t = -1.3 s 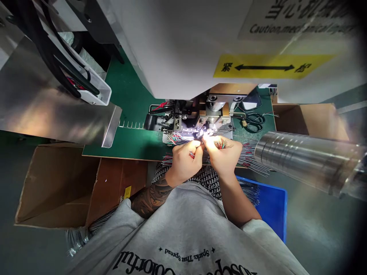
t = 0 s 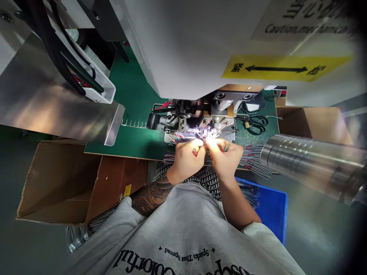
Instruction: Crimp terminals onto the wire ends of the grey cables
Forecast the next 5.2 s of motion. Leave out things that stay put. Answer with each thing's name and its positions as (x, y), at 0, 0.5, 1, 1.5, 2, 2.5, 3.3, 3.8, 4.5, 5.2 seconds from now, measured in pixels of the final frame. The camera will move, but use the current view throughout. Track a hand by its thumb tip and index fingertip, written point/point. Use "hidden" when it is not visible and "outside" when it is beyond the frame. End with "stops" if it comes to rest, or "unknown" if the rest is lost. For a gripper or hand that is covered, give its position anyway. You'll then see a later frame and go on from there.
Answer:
bunch of grey cables with coloured wire ends: (206, 146) (208, 148) (206, 144) (206, 145) (207, 147) (206, 146) (203, 148) (203, 149) (199, 161) (201, 150)
left hand: (204, 144)/(200, 152) (208, 146)/(203, 152) (206, 141)/(197, 153) (206, 144)/(198, 154) (206, 146)/(199, 155) (207, 144)/(197, 155) (205, 145)/(195, 155) (203, 147)/(195, 158) (197, 158)/(192, 154) (199, 152)/(197, 153)
right hand: (207, 138)/(214, 155) (210, 142)/(212, 158) (207, 135)/(217, 153) (208, 140)/(212, 156) (207, 148)/(208, 141) (208, 143)/(205, 142) (205, 146)/(202, 143) (204, 146)/(202, 144) (207, 157)/(221, 146) (203, 144)/(204, 148)

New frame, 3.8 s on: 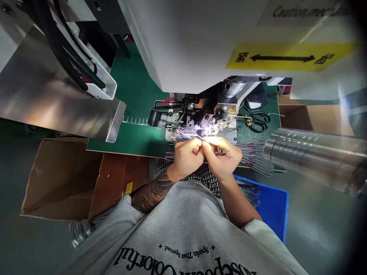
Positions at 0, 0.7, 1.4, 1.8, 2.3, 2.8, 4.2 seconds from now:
bunch of grey cables with coloured wire ends: (204, 146) (201, 158) (202, 147) (203, 148) (203, 149) (204, 147) (208, 143)
left hand: (204, 145)/(196, 155) (198, 156)/(194, 151) (201, 150)/(198, 150) (201, 151)/(198, 148) (199, 151)/(198, 150) (200, 148)/(199, 147) (205, 144)/(208, 146)
right hand: (205, 143)/(203, 141) (208, 154)/(223, 144) (205, 141)/(205, 145) (207, 139)/(206, 139) (208, 143)/(206, 140) (206, 144)/(207, 147) (210, 133)/(220, 150)

